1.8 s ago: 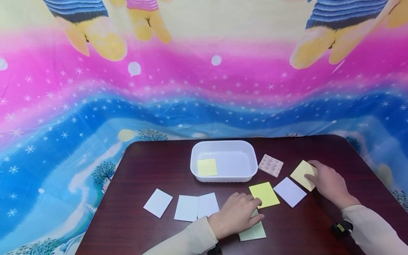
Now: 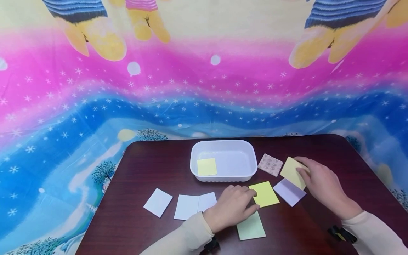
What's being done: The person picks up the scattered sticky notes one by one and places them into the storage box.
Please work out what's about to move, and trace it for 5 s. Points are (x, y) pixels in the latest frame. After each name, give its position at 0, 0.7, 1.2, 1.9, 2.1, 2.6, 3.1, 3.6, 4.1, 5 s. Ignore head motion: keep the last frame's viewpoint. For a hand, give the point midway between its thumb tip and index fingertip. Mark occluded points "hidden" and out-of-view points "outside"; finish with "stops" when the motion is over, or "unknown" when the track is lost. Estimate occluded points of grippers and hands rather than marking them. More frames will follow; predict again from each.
pale yellow sticky note pad: (295, 173) (291, 173) (286, 175) (279, 175) (277, 174) (270, 171) (263, 168) (256, 166) (248, 164) (236, 159)
left hand: (259, 202) (255, 195) (250, 192) (242, 189) (240, 188) (234, 186) (228, 184) (222, 183) (218, 183) (210, 178)
right hand: (299, 165) (294, 165) (289, 167) (281, 167) (279, 167) (272, 163) (264, 160) (257, 157) (250, 156) (237, 153)

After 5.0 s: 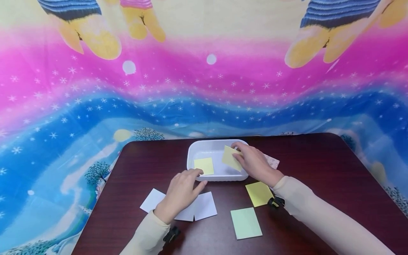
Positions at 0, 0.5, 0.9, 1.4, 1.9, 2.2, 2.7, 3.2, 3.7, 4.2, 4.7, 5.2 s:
pale yellow sticky note pad: (233, 159) (228, 159) (224, 163) (223, 165) stops
left hand: (207, 178) (207, 178) (207, 177) (207, 178) (208, 174) (209, 172) (211, 172) (211, 172) stops
right hand: (234, 153) (229, 154) (225, 159) (224, 161) stops

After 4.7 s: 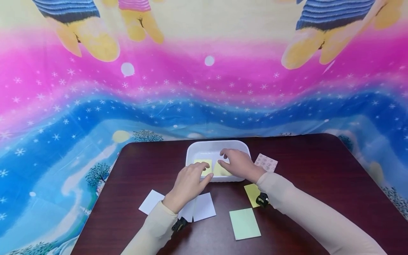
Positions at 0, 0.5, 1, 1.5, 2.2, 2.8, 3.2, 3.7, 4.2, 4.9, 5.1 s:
left hand: (213, 172) (212, 172) (212, 175) (214, 179) (216, 185) (217, 191) (215, 192) (208, 193) (204, 194) (198, 193) (196, 193)
right hand: (222, 159) (221, 161) (222, 166) (224, 173) (226, 183) (226, 190) (227, 193) (223, 195) (220, 195) (214, 196) (213, 196)

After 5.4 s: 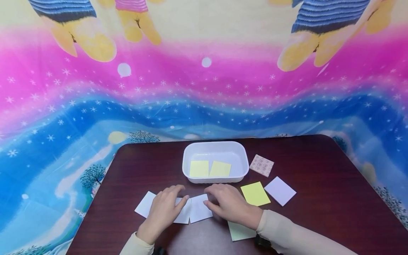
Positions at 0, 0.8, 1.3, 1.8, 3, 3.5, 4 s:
left hand: (188, 194) (174, 191) (165, 193) (155, 195) (153, 201) (154, 197) (150, 194)
right hand: (206, 198) (202, 200) (199, 201) (197, 202) (195, 206) (193, 203) (190, 201)

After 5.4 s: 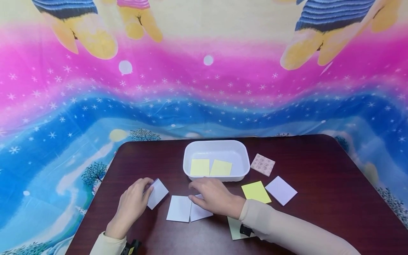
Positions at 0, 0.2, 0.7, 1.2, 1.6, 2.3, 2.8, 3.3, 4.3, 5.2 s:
pale lavender sticky note pad: (155, 193) (156, 192) (157, 189) (161, 184) (164, 180) (172, 171) (179, 167) (186, 164) (197, 160) (207, 158)
left hand: (154, 187) (155, 185) (157, 182) (160, 177) (163, 172) (172, 164) (178, 161) (186, 158) (197, 152) (208, 151)
right hand: (191, 194) (190, 192) (193, 189) (194, 186) (198, 183) (204, 179) (208, 177) (210, 174) (216, 171) (223, 167)

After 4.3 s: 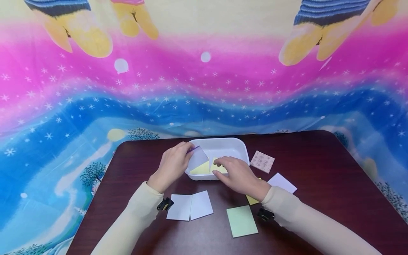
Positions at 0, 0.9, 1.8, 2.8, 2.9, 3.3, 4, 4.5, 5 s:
pale lavender sticky note pad: (196, 159) (206, 157) (216, 156) (224, 159) stops
left hand: (195, 151) (207, 149) (218, 149) (227, 152) (228, 152) (229, 155) (232, 155) stops
right hand: (215, 169) (222, 166) (227, 164) (230, 163) stops

